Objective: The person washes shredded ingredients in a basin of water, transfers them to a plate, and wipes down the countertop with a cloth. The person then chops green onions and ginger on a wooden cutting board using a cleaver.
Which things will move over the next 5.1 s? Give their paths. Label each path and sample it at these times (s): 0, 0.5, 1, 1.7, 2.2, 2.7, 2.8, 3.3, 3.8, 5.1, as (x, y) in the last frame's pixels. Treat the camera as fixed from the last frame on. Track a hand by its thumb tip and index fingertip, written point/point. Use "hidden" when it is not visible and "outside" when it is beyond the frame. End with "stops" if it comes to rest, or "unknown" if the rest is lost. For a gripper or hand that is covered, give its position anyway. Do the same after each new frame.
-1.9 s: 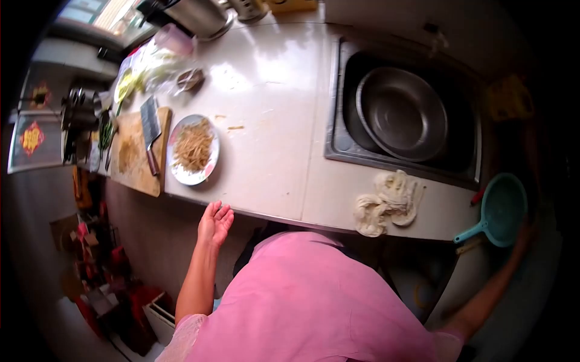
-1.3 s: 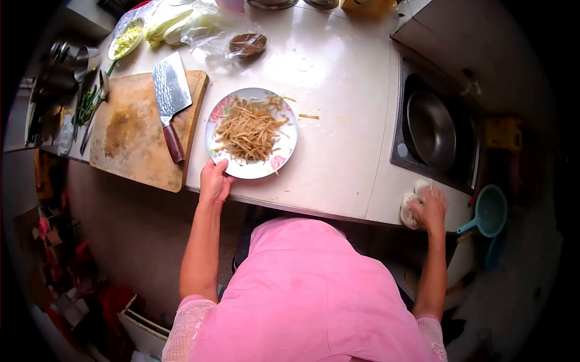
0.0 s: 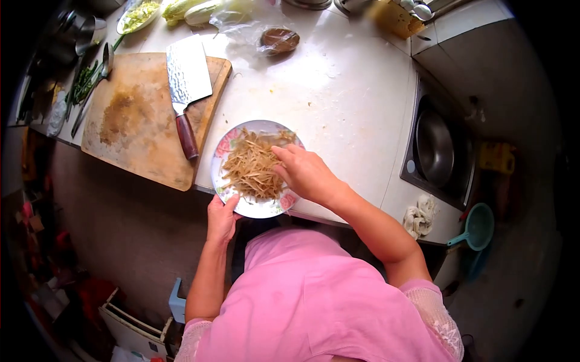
floral plate of shredded food: (258, 169) (263, 167) (185, 213) (184, 208) (189, 203) (185, 204) (187, 203) (220, 203) (294, 185) (288, 175)
white cleaning cloth: (420, 216) (420, 217) (355, 89) (390, 116) (333, 166) (258, 119) (250, 172) (408, 283) (381, 204) (364, 214)
left hand: (236, 194)/(236, 185) (238, 196)/(235, 181) (185, 252)/(175, 235) (181, 246)/(174, 230) (182, 239)/(176, 222) (176, 242)/(168, 224) (176, 240)/(170, 221) (192, 226)/(196, 204) (261, 202)/(264, 190) (191, 227)/(205, 210)
right hand: (282, 162)/(280, 149) (417, 211)/(423, 207) (368, 60)/(372, 56) (395, 97)/(399, 88) (328, 185)/(327, 172) (249, 143)/(249, 129) (241, 193)/(235, 179) (408, 279)/(414, 277) (373, 221)/(387, 207) (273, 249)/(271, 241)

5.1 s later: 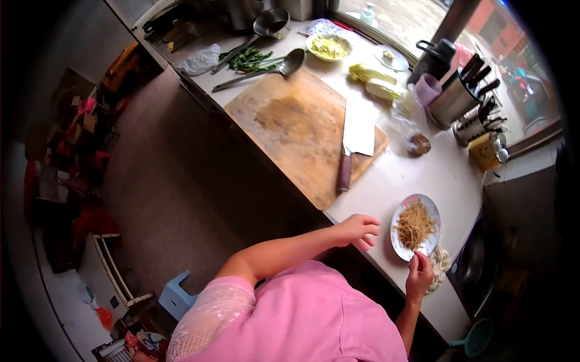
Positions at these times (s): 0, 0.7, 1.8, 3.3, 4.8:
cleaver with wooden handle: (357, 136) (357, 136) (357, 136) (354, 131) (296, 134)
long metal serving spoon: (268, 71) (268, 71) (250, 41) (244, 47) (244, 47)
green onion: (270, 60) (270, 60) (270, 60) (266, 38) (284, 109)
left hand: (375, 227)/(377, 223) (223, 128)/(222, 119) (218, 64)/(217, 58) (266, 40)/(267, 40) (270, 114)/(274, 109)
right hand: (417, 257)/(416, 252) (341, 182)/(350, 170) (338, 160)/(350, 154) (338, 159)/(351, 152) (292, 153)/(294, 161)

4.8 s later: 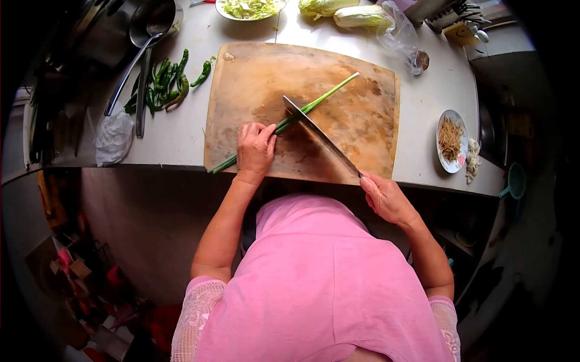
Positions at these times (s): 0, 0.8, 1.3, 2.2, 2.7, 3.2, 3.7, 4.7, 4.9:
cleaver with wooden handle: (324, 139) (389, 134) (400, 144) (324, 137) (381, 127) (361, 128) (344, 115) (347, 124) (348, 128)
green onion: (288, 120) (319, 93) (325, 90) (317, 121) (333, 105) (339, 110) stops
left hand: (274, 136)/(275, 128) (317, 78)/(317, 75) (312, 99)/(306, 90) (300, 140)/(301, 135) (330, 102)/(328, 95) (333, 121)/(336, 108) (331, 118)/(336, 113) (328, 121)/(331, 117) (328, 122)/(331, 118)
right hand: (362, 180)/(356, 177) (408, 186)/(395, 182) (414, 194)/(399, 191) (364, 179)/(359, 175) (401, 178)/(387, 175) (393, 174)/(386, 166) (376, 158)/(372, 153) (383, 169)/(379, 178) (385, 172)/(380, 175)

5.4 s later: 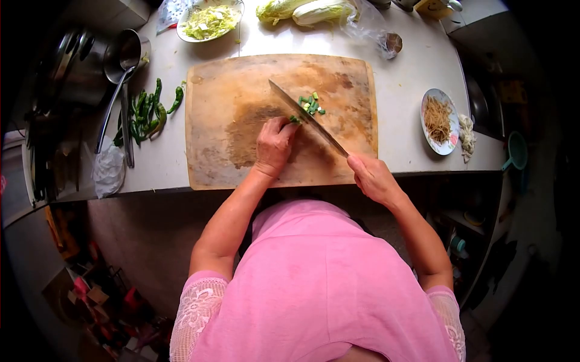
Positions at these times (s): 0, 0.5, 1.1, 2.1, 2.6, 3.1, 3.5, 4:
cleaver with wooden handle: (309, 119) (299, 118) (283, 119) (312, 110) (358, 113) (351, 114) (358, 94) (354, 88)
green onion: (305, 108) (308, 108) (303, 111) (286, 122) (321, 109) (319, 109) stops
left hand: (291, 130)/(296, 124) (288, 135)/(293, 129) (282, 137)/(283, 133) (274, 143)/(270, 127) (310, 109)/(316, 92) (303, 108)/(306, 99) (290, 114)/(289, 97) (238, 70)/(238, 65)
right hand: (349, 158)/(353, 172) (336, 156)/(341, 175) (325, 154)/(330, 172) (353, 153)/(353, 177) (387, 154)/(382, 175) (383, 153)/(378, 165) (371, 132)/(385, 116) (361, 66)/(364, 52)

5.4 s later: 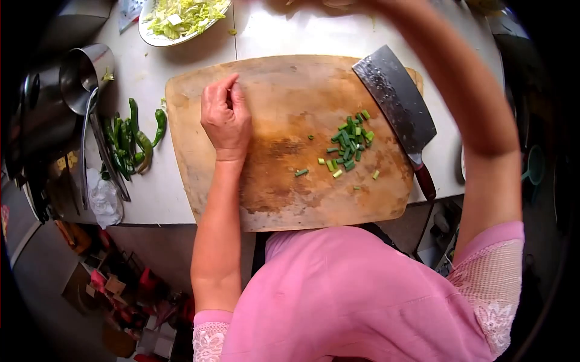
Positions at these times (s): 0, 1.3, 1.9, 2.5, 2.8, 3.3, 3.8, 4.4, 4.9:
cleaver with wooden handle: (399, 109) (329, 192) (347, 199) (337, 218) (328, 211) (313, 197) (321, 209) (304, 193) (312, 211)
piece of ginger root: hidden (270, 203) (306, 190) (302, 202) (302, 202) hidden hidden hidden hidden

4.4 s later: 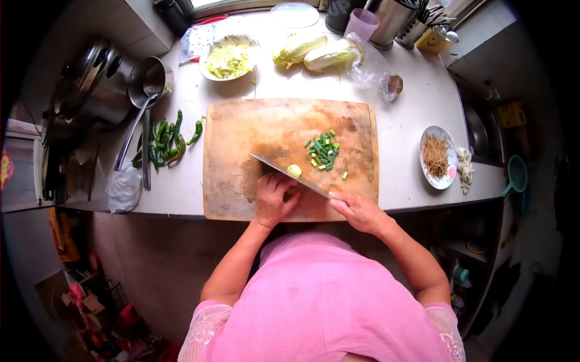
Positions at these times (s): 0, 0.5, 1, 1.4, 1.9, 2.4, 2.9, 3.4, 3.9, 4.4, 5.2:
cleaver with wooden handle: (290, 176) (295, 186) (302, 188) (287, 174) (284, 185) (300, 199) (327, 217) (345, 198) (345, 194) (341, 196) (342, 199)
piece of ginger root: hidden hidden hidden hidden (221, 133) (241, 130) stops
thin ginger slices: (294, 171) (294, 171) (294, 171) (294, 171) (294, 171) (299, 170) (299, 168) (285, 181) (297, 175) stops
left hand: (295, 191)/(293, 181) (293, 194)/(291, 181) (294, 191)/(292, 178) (295, 191)/(292, 180) (231, 139)/(223, 134) (291, 190)/(295, 188) (292, 172)/(297, 164) (284, 183)/(283, 176) (291, 179)/(291, 175) (293, 180)/(292, 179) (293, 175)/(291, 173)
right hand: (333, 204)/(332, 197) (339, 215)/(341, 209) (346, 216)/(345, 206) (330, 198)/(331, 197) (324, 211)/(327, 198) (331, 224)/(334, 198) (362, 244)/(367, 221) (370, 240)/(375, 219) (370, 237)/(375, 217) (371, 238)/(371, 222) (375, 231)/(370, 242)

